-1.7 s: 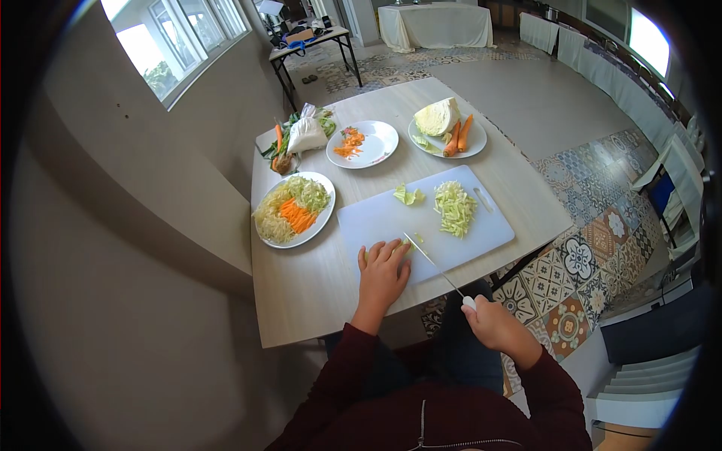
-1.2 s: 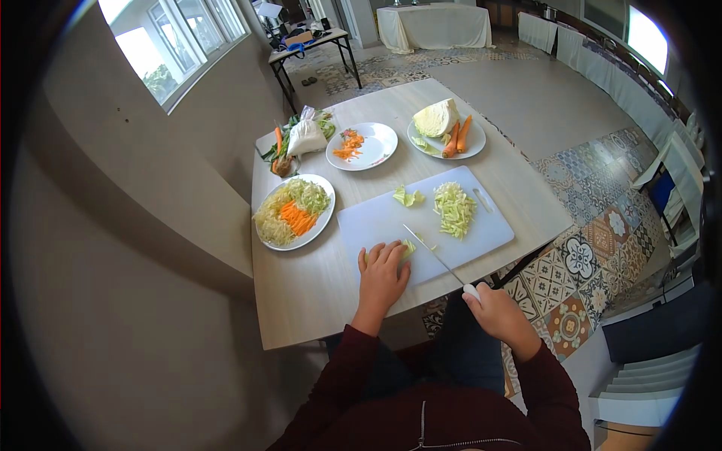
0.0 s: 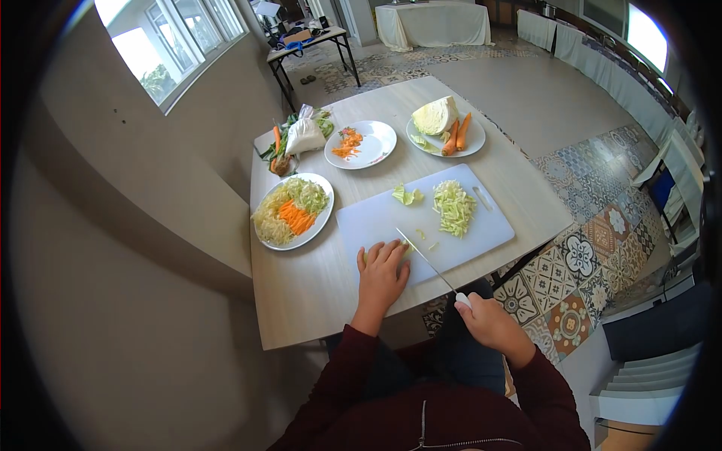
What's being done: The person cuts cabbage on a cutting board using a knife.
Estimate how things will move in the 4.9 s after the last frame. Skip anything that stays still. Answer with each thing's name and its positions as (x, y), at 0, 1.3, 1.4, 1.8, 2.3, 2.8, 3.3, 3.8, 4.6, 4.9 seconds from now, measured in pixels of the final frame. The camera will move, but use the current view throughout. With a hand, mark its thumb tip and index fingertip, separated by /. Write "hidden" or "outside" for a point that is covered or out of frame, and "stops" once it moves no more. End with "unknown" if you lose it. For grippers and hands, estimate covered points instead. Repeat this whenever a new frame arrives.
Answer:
white-handled kitchen knife: (440, 275) (445, 281) (449, 284) (462, 292) (469, 277) (447, 283) (449, 291) (437, 274) (451, 297) (448, 293)
right hand: (457, 304)/(471, 310) (463, 311)/(478, 314) (468, 315)/(483, 318) (484, 321)/(497, 326) (487, 307)/(500, 317) (466, 313)/(481, 319) (466, 321)/(479, 329) (450, 302)/(464, 313) (467, 330)/(482, 335) (464, 324)/(478, 328)

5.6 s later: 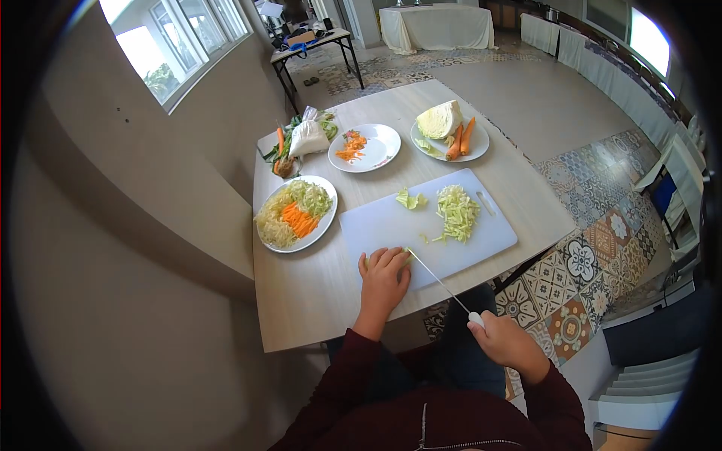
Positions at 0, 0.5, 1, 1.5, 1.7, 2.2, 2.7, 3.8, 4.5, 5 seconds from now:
white-handled kitchen knife: (452, 294) (432, 276) (454, 263) (442, 284) (441, 282) (444, 284) (425, 267) (454, 274) (446, 282) (451, 289)
right hand: (470, 324)/(484, 328) (449, 304)/(463, 309) (468, 293)/(482, 300) (461, 312)/(474, 318) (461, 311)/(474, 318) (463, 312)/(474, 319) (440, 294)/(453, 301) (472, 305)/(486, 308) (472, 314)/(476, 299) (470, 320)/(483, 317)

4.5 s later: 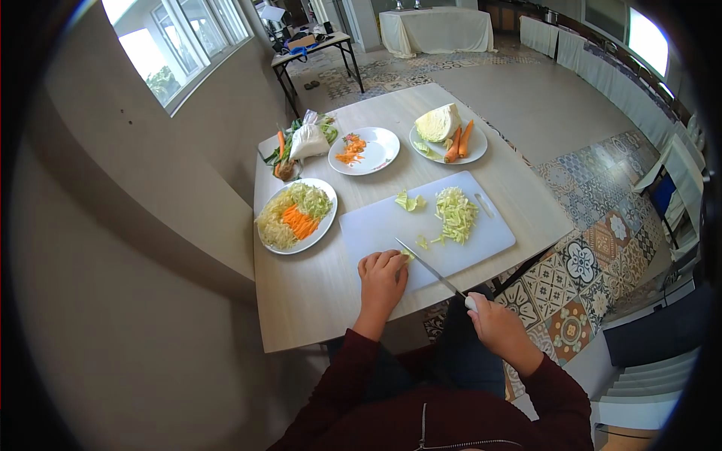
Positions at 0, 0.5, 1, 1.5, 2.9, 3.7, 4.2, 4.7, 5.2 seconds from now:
right hand: (470, 314)/(474, 299) (468, 320)/(481, 317) (455, 309)/(466, 305) (475, 320)/(487, 317) (473, 328)/(486, 323) (454, 307)/(466, 304) (473, 326)/(485, 322) (476, 312)/(489, 310) (474, 318)/(486, 313)

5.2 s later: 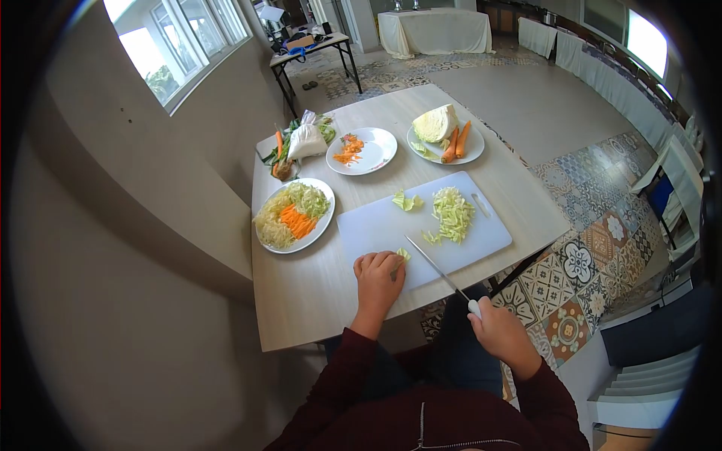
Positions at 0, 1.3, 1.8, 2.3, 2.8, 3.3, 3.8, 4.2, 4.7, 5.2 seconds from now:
white-handled kitchen knife: (450, 282) (425, 271) (443, 284) (465, 271) (485, 253) (484, 264) (480, 274) (480, 250) (490, 246) (469, 265)
long strip of cabbage leaf: (402, 256) (401, 254) (401, 255) (404, 254) (382, 267) (382, 267) (403, 259) (401, 259) (410, 258) (407, 256)
left hand: (401, 266)/(400, 261) (400, 266)/(400, 260) (400, 266)/(399, 261) (403, 265)/(402, 255) (424, 246)/(424, 233) (452, 232)/(453, 221) (396, 259)/(392, 242) (395, 269)/(395, 255) (404, 268)/(402, 254) (403, 269)/(404, 254)
right hand: (471, 317)/(483, 312) (450, 305)/(461, 304) (468, 318)/(481, 313) (486, 305)/(498, 301) (505, 294)/(514, 288) (505, 300)/(513, 286) (502, 305)/(510, 303) (502, 281)/(512, 286) (509, 282)/(513, 293) (491, 299)/(500, 299)

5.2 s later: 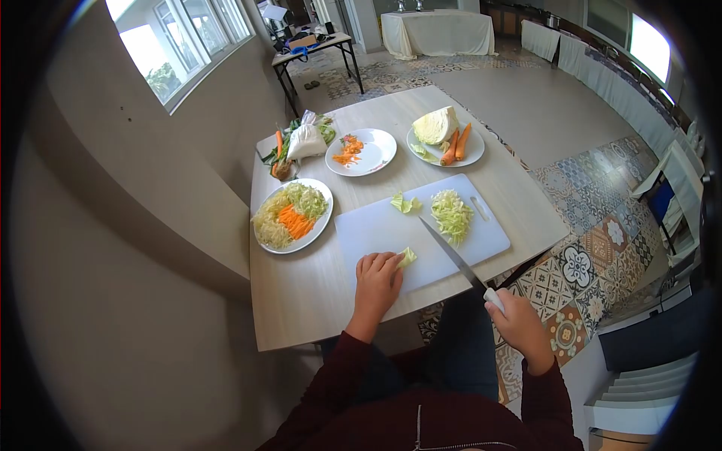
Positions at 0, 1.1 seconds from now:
white-handled kitchen knife: (466, 268) (449, 287)
right hand: (488, 304)/(497, 304) (473, 322)/(485, 320)

